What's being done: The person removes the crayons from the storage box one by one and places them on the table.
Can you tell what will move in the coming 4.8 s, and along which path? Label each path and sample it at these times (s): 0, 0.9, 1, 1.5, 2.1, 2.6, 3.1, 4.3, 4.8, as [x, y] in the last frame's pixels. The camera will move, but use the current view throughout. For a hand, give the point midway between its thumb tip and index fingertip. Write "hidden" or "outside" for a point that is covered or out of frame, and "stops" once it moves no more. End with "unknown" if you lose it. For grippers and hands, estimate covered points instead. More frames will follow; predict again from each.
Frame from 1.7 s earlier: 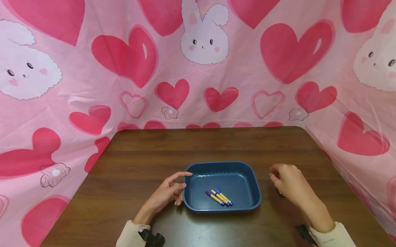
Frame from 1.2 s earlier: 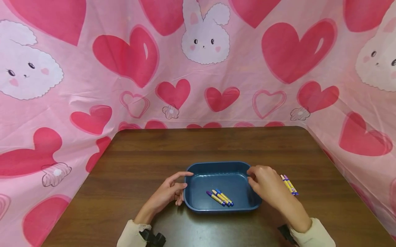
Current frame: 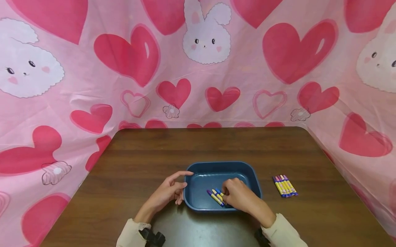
blue crayon with yellow wrapper: [223, 196] [227, 190] [229, 188] [250, 181] [237, 199] [236, 193] [242, 182] [293, 180] [292, 183]
right hand: [223, 198] [229, 194] [231, 193] [252, 184] [241, 190] [237, 196] [241, 182] [294, 180] [294, 183]

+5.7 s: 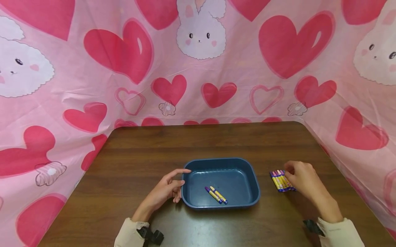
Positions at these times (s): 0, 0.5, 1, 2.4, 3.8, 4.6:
cream crayon with yellow wrapper: [218, 195] [218, 195] [218, 195] [217, 194] [238, 179] [281, 171]
right hand: [287, 173] [265, 169] [242, 174] [216, 196] [239, 182] [284, 174]

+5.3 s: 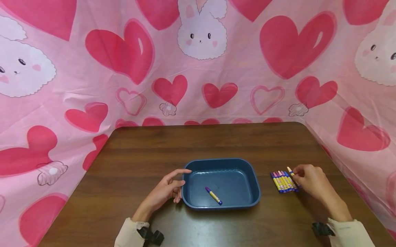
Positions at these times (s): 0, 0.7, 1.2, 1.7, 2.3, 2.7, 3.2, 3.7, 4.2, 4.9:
cream crayon with yellow wrapper: [293, 176] [291, 180] [288, 181] stops
purple crayon with yellow wrapper: [213, 196] [213, 196] [213, 196] [213, 196] [212, 195] [213, 193] [222, 181] [245, 166] [281, 166] [291, 180]
right hand: [296, 178] [294, 181] [290, 180] [261, 169] [215, 201] [214, 199] [221, 186] [246, 170] [284, 171] [295, 183]

